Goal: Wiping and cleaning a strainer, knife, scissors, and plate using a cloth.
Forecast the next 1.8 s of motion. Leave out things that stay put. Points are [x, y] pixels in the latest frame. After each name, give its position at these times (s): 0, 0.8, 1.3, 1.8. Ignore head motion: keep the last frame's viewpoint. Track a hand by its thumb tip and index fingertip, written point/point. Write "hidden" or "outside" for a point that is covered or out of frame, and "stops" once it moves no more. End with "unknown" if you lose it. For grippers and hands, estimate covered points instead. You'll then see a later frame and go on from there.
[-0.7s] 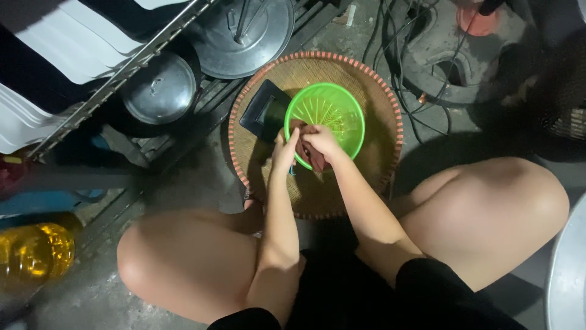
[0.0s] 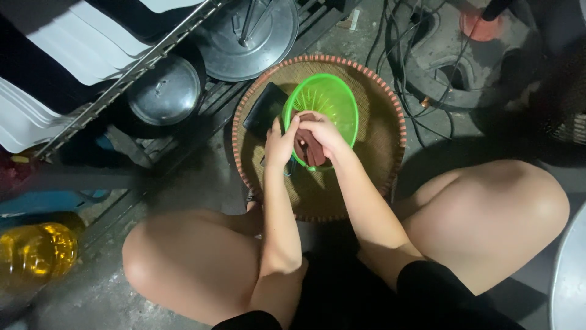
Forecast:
green plastic strainer: [322, 119] [352, 111] [357, 120] [342, 131]
brown cloth: [310, 144] [354, 126] [366, 138] [348, 147]
left hand: [297, 119]/[283, 112] [313, 136]/[301, 108] [316, 141]/[311, 141] [304, 141]/[300, 126]
right hand: [299, 123]/[296, 117] [344, 122]/[348, 123] [325, 107]/[324, 100] [310, 110]/[321, 112]

